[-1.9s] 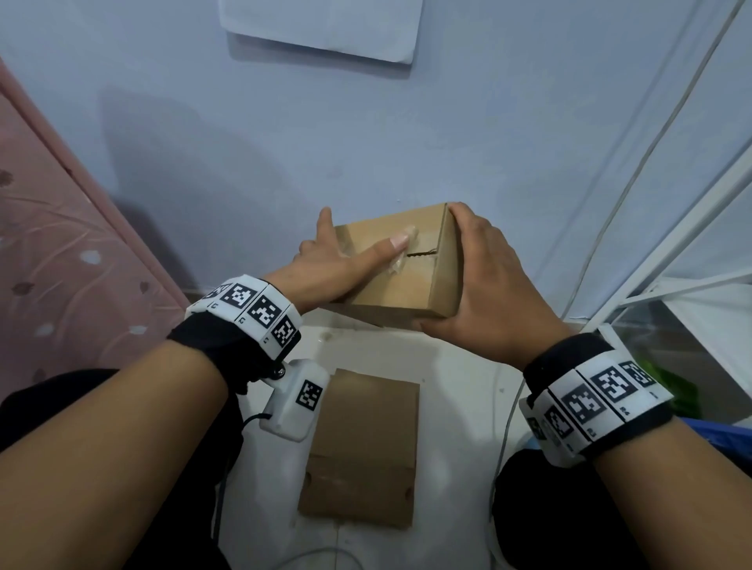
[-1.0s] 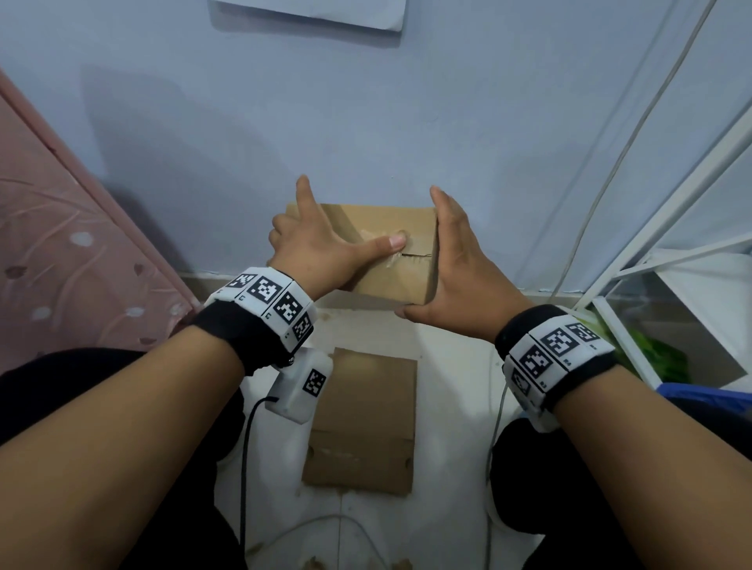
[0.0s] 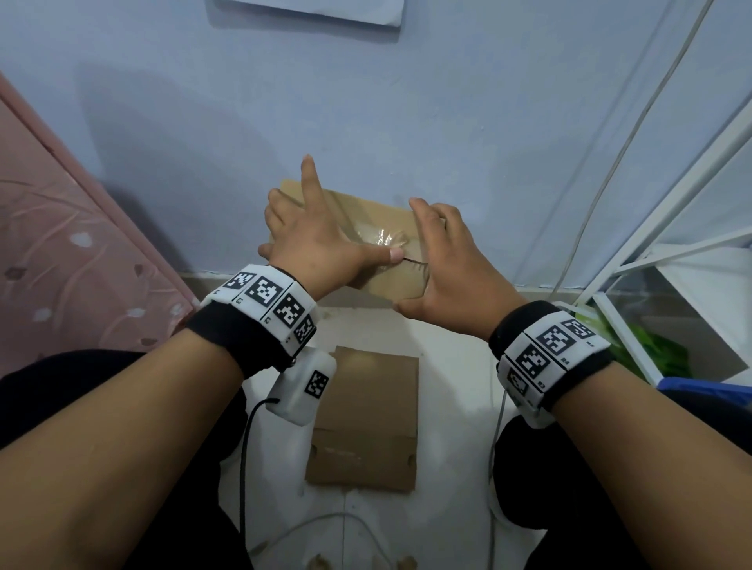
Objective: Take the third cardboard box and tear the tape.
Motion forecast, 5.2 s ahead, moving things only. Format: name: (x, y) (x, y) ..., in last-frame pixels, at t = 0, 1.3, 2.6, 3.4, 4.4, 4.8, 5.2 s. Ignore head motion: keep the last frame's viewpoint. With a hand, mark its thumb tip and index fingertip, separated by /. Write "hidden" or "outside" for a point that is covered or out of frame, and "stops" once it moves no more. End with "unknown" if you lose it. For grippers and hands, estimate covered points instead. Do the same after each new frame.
small brown cardboard box: (356, 241) (365, 250) (377, 243) (377, 249) (369, 251) stops
strip of clear tape: (385, 244) (387, 254) (395, 252) (397, 254) (388, 249) stops
left hand: (403, 252)/(301, 157) (379, 246)/(307, 177) (393, 244)/(308, 181) (396, 241)/(326, 187) (394, 244)/(325, 184) (383, 230)/(321, 183) (403, 262)/(319, 189)
right hand: (396, 306)/(414, 204) (406, 309)/(414, 206) (418, 304)/(419, 206) (415, 308)/(424, 207) (409, 310)/(419, 211) stops

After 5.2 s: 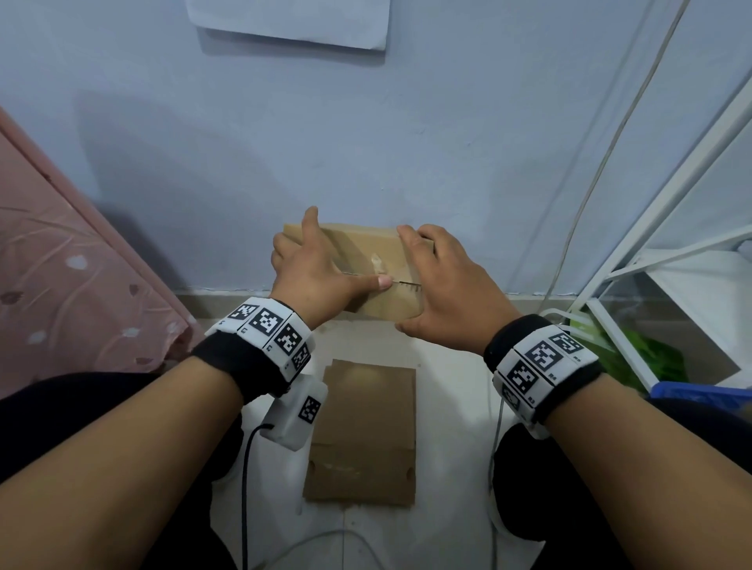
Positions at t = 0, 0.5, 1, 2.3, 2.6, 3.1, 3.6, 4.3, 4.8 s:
strip of clear tape: (377, 268) (373, 267) (376, 269) (362, 271) (358, 274) (359, 273) (355, 274) (357, 277) (351, 275)
left hand: (392, 276)/(309, 208) (379, 275)/(310, 208) (356, 267)/(310, 207) (369, 268)/(306, 204) (363, 268)/(307, 202) (381, 291)/(312, 213) (360, 290)/(314, 215) (364, 293)/(314, 222) (359, 280)/(307, 228)

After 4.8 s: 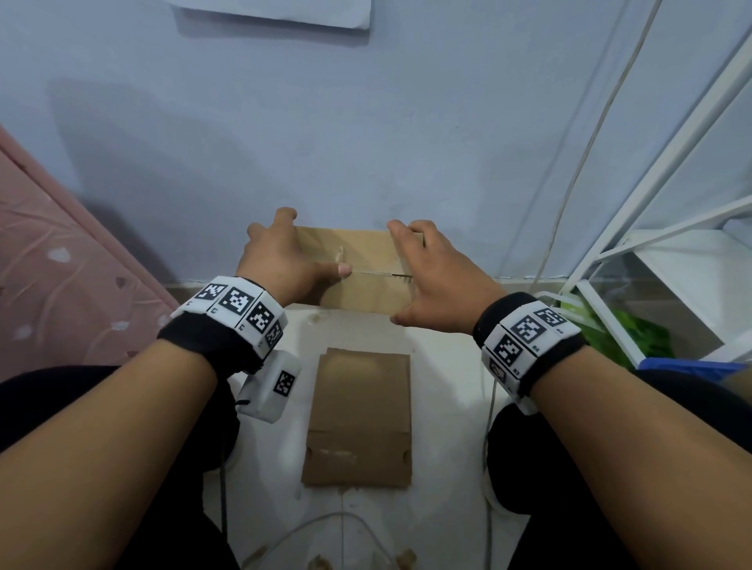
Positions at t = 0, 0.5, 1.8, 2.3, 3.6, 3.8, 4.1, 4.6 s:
small brown cardboard box: (348, 269) (348, 268) (353, 267) (352, 269) (362, 254) (371, 245) (368, 263) (370, 270)
strip of clear tape: (341, 261) (335, 258) (323, 264) (325, 263) (338, 258) (344, 255) (343, 259) (343, 267)
left hand: (348, 266)/(294, 214) (338, 261)/(295, 206) (320, 254)/(295, 205) (312, 253)/(293, 206) (346, 269)/(323, 223) (355, 264)/(325, 215) (375, 283)/(328, 223) (355, 287)/(332, 225)
right hand: (395, 319)/(393, 227) (398, 316)/(396, 225) (405, 315)/(402, 224) (406, 316)/(402, 227) (416, 290)/(403, 211) (413, 293)/(414, 214) (407, 302)/(404, 231) (409, 307)/(401, 238)

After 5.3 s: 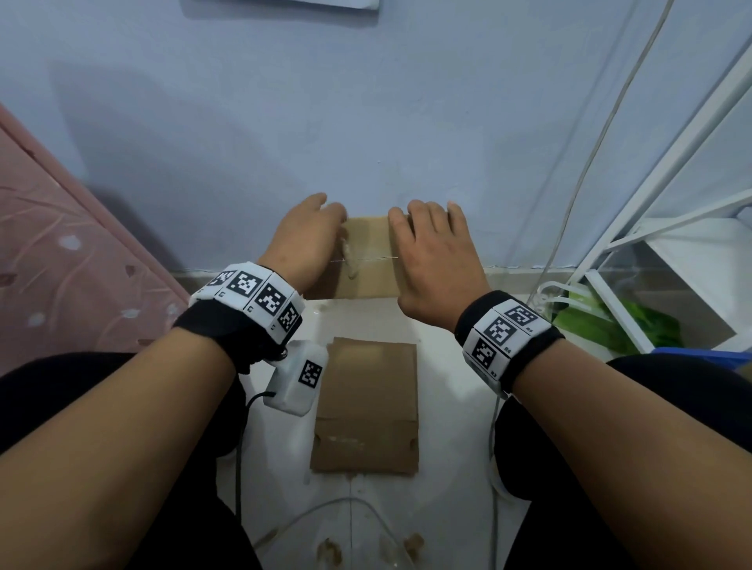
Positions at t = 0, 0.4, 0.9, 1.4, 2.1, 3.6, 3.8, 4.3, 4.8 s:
small brown cardboard box: (378, 256) (380, 250) (384, 249) (384, 251) (386, 255) (393, 270) (395, 271) stops
strip of clear tape: (348, 255) (342, 240) (342, 239) (341, 240) (342, 244) (352, 272) stops
left hand: (339, 215)/(325, 203) (375, 245)/(291, 179) (373, 242)/(290, 176) (372, 247)/(307, 186) (370, 252)/(311, 191) (370, 267)/(338, 256) (369, 271)/(342, 258) (375, 300)/(339, 255) (363, 294)/(339, 262)
right hand: (416, 289)/(403, 220) (415, 284)/(408, 217) (419, 288)/(410, 219) (418, 289)/(410, 216) (420, 288)/(410, 221) (430, 298)/(408, 230) (433, 298)/(410, 235) stops

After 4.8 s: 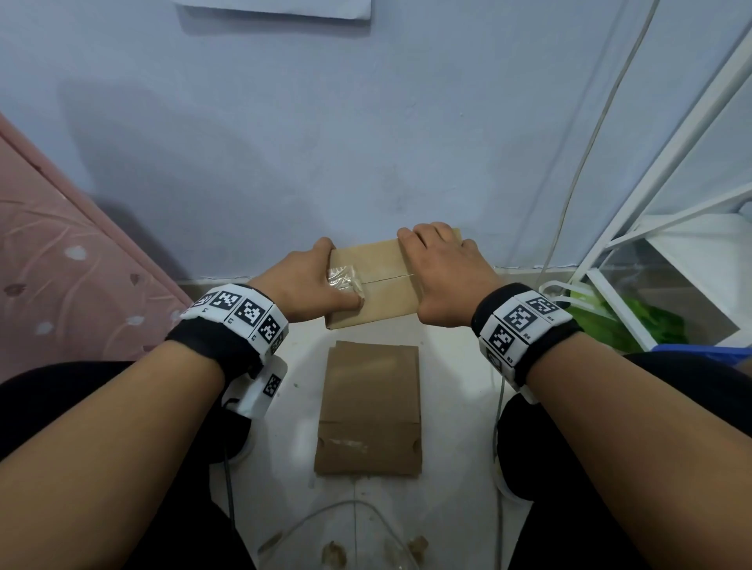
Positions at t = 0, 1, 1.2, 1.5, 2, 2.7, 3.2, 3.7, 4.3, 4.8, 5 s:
small brown cardboard box: (394, 277) (392, 280) (390, 279) (388, 279) (399, 280) (392, 281) (396, 281) (401, 282) (417, 277) (416, 272) (411, 273)
strip of clear tape: (345, 280) (342, 281) (339, 279) (337, 278) (347, 288) (341, 281) (343, 279) (345, 282) (361, 267) (355, 264) (352, 265)
left hand: (359, 297)/(336, 266) (357, 297)/(335, 269) (353, 297)/(339, 264) (347, 300)/(339, 266) (358, 318)/(353, 266) (362, 288)/(345, 268) (359, 285)/(353, 254) (348, 289)/(354, 254) (373, 269)/(366, 234) (379, 276)/(360, 240) (375, 271)/(345, 252)
right hand: (431, 299)/(407, 242) (428, 301)/(404, 243) (427, 301)/(405, 240) (427, 302)/(404, 242) (433, 299)/(409, 246) (426, 302)/(403, 245) (429, 303)/(409, 243) (436, 304)/(415, 241) (402, 313)/(381, 235) (404, 304)/(383, 232) (397, 305)/(371, 240)

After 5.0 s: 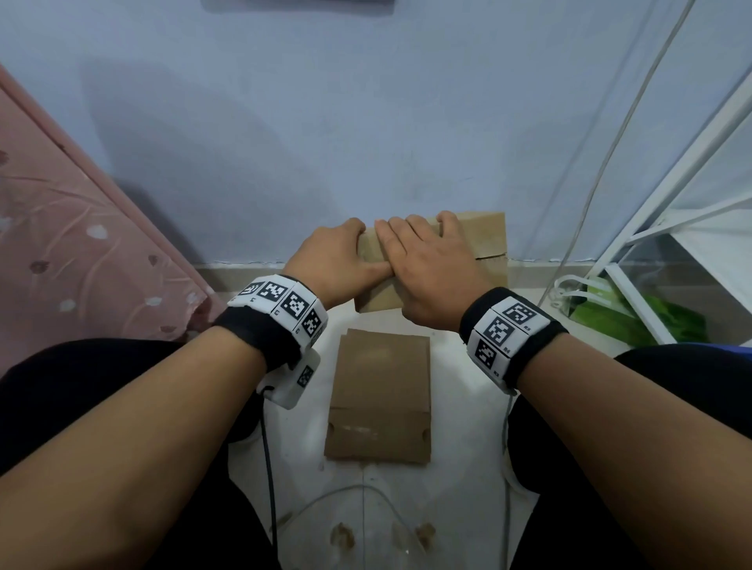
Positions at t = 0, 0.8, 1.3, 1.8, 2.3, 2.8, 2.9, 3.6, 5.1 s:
strip of clear tape: (371, 251) (358, 256) (352, 258) (349, 248) (350, 241) (357, 240) (357, 242) (354, 253) (353, 246)
left hand: (394, 258)/(363, 238) (388, 254)/(356, 276) (389, 258)/(354, 282) (386, 255)/(367, 261) (377, 244)/(342, 246) (369, 245)/(352, 247) (369, 246)/(354, 249) (355, 252)/(355, 257) (352, 265)/(352, 239)
right hand: (414, 293)/(390, 227) (409, 306)/(384, 232) (410, 304)/(384, 233) (417, 289)/(394, 222) (417, 292)/(400, 217) (417, 291)/(402, 215) (419, 290)/(402, 214) (420, 292)/(402, 217) (419, 296)/(400, 224)

